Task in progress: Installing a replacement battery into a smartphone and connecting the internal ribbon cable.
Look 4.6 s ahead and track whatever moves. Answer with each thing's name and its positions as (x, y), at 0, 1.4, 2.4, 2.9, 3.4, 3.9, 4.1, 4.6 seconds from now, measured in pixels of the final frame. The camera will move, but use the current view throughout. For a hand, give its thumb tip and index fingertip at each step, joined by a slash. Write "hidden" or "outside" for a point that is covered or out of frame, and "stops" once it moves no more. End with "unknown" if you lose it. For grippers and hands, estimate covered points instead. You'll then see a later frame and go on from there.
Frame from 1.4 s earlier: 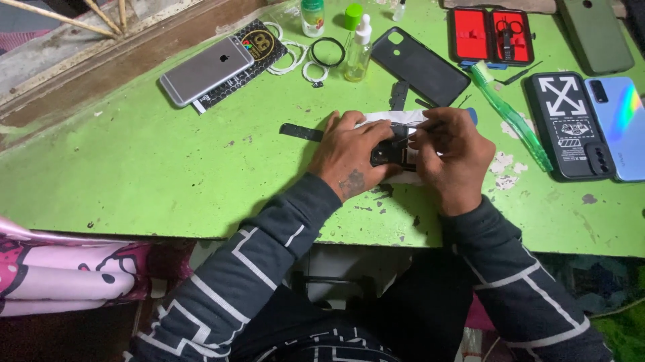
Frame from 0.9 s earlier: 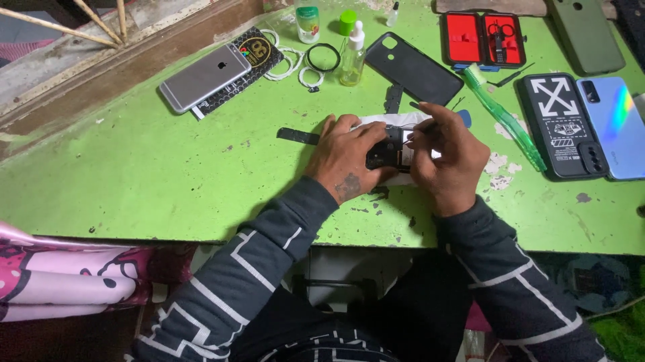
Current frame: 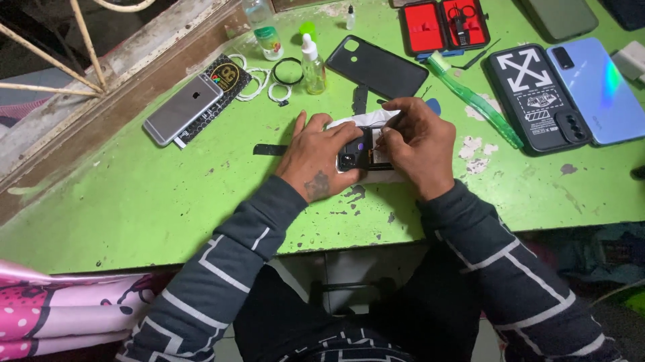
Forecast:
black plastic motherboard cover: (353, 152) (356, 153) (357, 156) (357, 156) (360, 156) (356, 151) (350, 146) (351, 136)
thin metal tweezers: (384, 131) (404, 145) (386, 154) (382, 155) (379, 155) (380, 157) (385, 154) (387, 147)
left hand: (359, 170)/(358, 135) (364, 168)/(366, 136) (366, 174)/(367, 133) (366, 171)/(364, 132) (368, 168)/(369, 131) (363, 159)/(366, 125) (356, 152)/(363, 122) (343, 157)/(362, 142)
right hand: (393, 132)/(388, 107) (407, 147)/(401, 136) (395, 154)/(389, 152) (390, 152)/(391, 150) (387, 153)/(389, 154) (388, 152)/(390, 154) (388, 153)/(391, 151) (390, 147)/(389, 145)

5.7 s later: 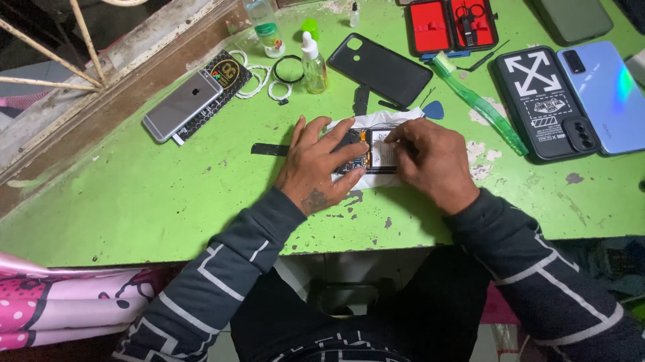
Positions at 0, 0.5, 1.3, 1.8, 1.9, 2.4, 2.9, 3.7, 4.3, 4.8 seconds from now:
black plastic motherboard cover: (348, 141) (348, 142) (343, 141) (342, 147) (342, 146) (341, 146) (342, 152) stops
left hand: (361, 169)/(369, 148) (363, 169)/(370, 151) (338, 158)/(346, 140) (351, 159)/(352, 128) (348, 156)/(351, 124) (346, 154)/(353, 129) (355, 161)/(361, 142) (360, 151)/(362, 141) stops

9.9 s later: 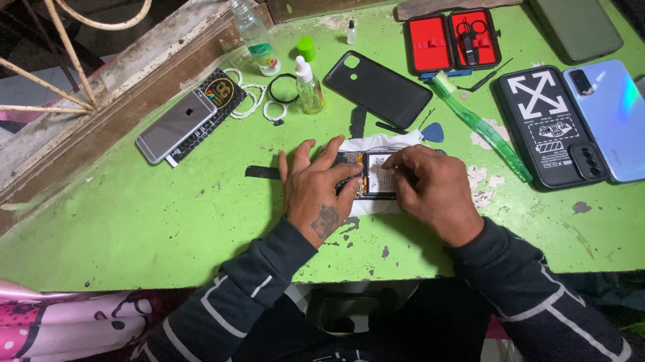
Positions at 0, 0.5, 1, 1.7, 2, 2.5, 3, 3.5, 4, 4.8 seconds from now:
left hand: (357, 179)/(359, 171) (355, 177)/(360, 171) (354, 176)/(357, 165) (354, 177)/(356, 170) (355, 177)/(355, 172) (358, 178)/(355, 173) (344, 178)/(355, 174) (359, 177)/(356, 168) stops

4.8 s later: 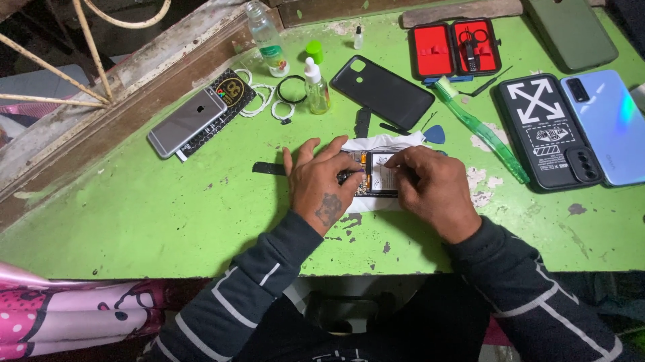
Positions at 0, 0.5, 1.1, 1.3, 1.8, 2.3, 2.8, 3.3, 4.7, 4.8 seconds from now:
left hand: (359, 175)/(356, 170) (359, 176)/(353, 173) (354, 178)/(352, 166) (353, 177)/(352, 164) (358, 176)/(362, 157) (359, 175)/(359, 159) (361, 173)/(357, 173) (359, 170)/(357, 168) stops

